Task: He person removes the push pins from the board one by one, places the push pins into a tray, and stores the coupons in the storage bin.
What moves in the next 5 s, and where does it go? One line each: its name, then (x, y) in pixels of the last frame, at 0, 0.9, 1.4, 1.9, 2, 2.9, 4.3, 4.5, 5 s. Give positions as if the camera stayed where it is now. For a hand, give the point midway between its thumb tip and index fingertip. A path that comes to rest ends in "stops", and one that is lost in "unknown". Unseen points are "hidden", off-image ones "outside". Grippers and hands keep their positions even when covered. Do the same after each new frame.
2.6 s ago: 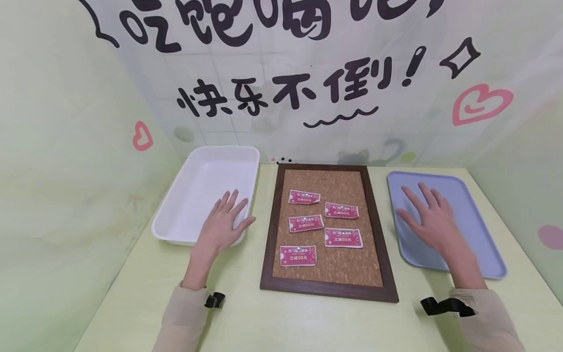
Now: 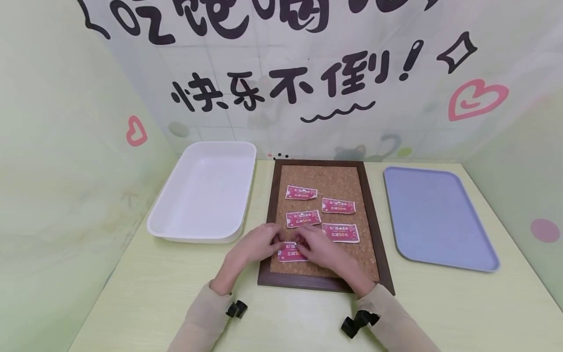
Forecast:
pink coupon: (293, 252) (293, 253) (292, 252) (291, 252) (291, 252) (294, 251) (270, 217) (262, 212) (246, 203)
small push pin: (296, 243) (296, 244) (295, 243) (296, 242) (296, 242) (298, 241) (365, 206) (377, 206) (410, 203)
left hand: (285, 245) (283, 245) (284, 245) (283, 244) (283, 244) (282, 244) (255, 217) (246, 213) (229, 206)
right hand: (295, 244) (294, 244) (294, 245) (294, 246) (295, 246) (298, 246) (370, 211) (382, 209) (414, 205)

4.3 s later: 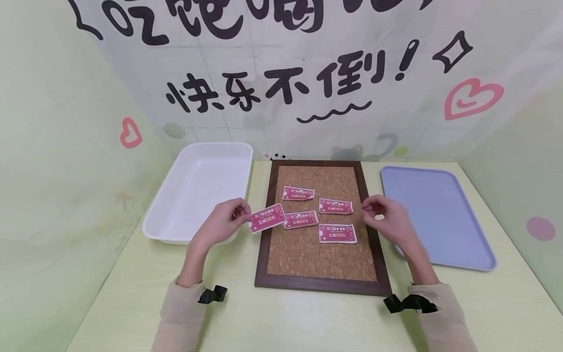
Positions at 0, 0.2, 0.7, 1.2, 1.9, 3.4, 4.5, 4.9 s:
pink coupon: (267, 218) (258, 214) (242, 204) (226, 205) (220, 208) stops
small push pin: (362, 206) (374, 206) (406, 203) (422, 209) (440, 219) (454, 225) hidden hidden
left hand: (251, 219) (243, 215) (225, 208) (210, 208) (204, 210) (202, 209) (214, 198) (235, 195)
right hand: (367, 212) (379, 210) (411, 205) (428, 211) (446, 221) (464, 226) (459, 213) (437, 208)

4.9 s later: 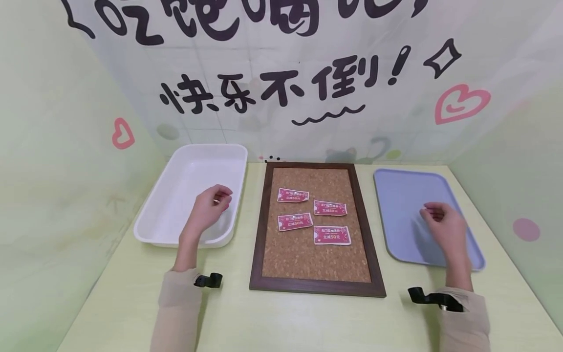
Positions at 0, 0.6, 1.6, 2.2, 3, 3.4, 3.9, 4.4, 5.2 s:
small push pin: (333, 230) (333, 230) (333, 230) (333, 230) (332, 228) (332, 228) (333, 228) (333, 227) (342, 219)
left hand: (230, 196) (266, 201) (308, 218) (317, 227) stops
right hand: (429, 209) (403, 206) (347, 218) (335, 229) (333, 229) (333, 230) (334, 230) (335, 231) (345, 222)

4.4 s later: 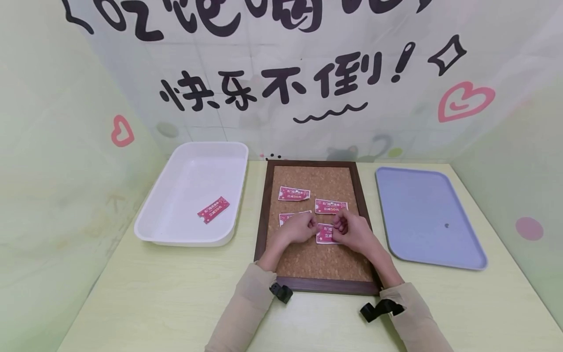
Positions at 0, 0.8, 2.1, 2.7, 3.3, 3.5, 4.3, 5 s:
pink coupon: (329, 235) (333, 233) (304, 210) (276, 196) (243, 191) (234, 193) (218, 204) (217, 206)
small push pin: (334, 226) (343, 218) (401, 203) (426, 204) (443, 216) (442, 218) (440, 226) (442, 227)
left hand: (319, 230) (319, 230) (289, 210) (259, 200) (227, 199) (218, 200) (203, 210) (199, 213)
right hand: (337, 230) (347, 221) (405, 205) (432, 206) (449, 218) (448, 220) (447, 226) (451, 227)

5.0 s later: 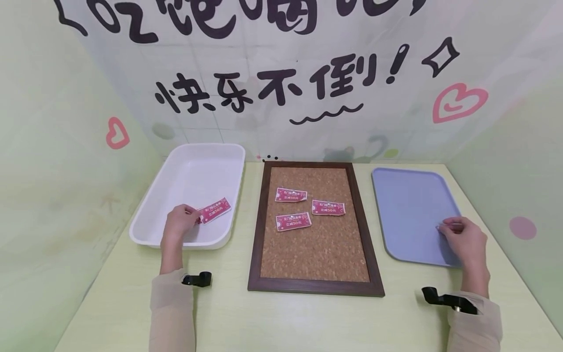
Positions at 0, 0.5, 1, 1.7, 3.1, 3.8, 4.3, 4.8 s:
left hand: (196, 215) (193, 209) (207, 200) (241, 198) (279, 217) stops
right hand: (446, 227) (449, 222) (429, 211) (369, 199) (293, 216) stops

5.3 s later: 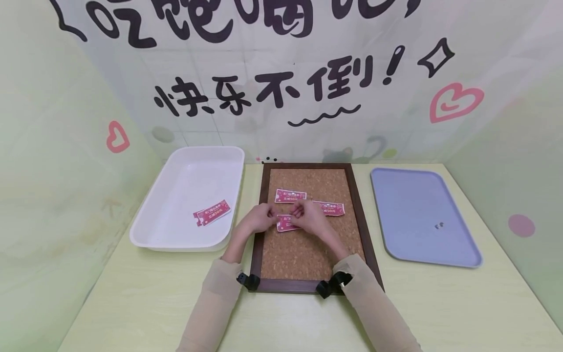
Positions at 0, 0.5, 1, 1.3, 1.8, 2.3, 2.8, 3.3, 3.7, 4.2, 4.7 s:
pink coupon: (289, 224) (289, 223) (291, 219) (287, 213) (271, 204) (244, 197) (216, 202) (206, 209) (209, 211) stops
small push pin: (292, 215) (292, 213) (299, 206) (313, 202) (343, 201) (372, 200) (404, 206) (419, 216) (422, 219) (425, 223) hidden
left hand: (277, 221) (278, 220) (277, 217) (272, 212) (255, 205) (226, 201) (199, 206) (192, 214) (193, 218) (189, 215) (202, 204)
right hand: (293, 217) (294, 216) (301, 210) (316, 205) (345, 203) (376, 203) (409, 208) (426, 218) (429, 220) (431, 222) (425, 211)

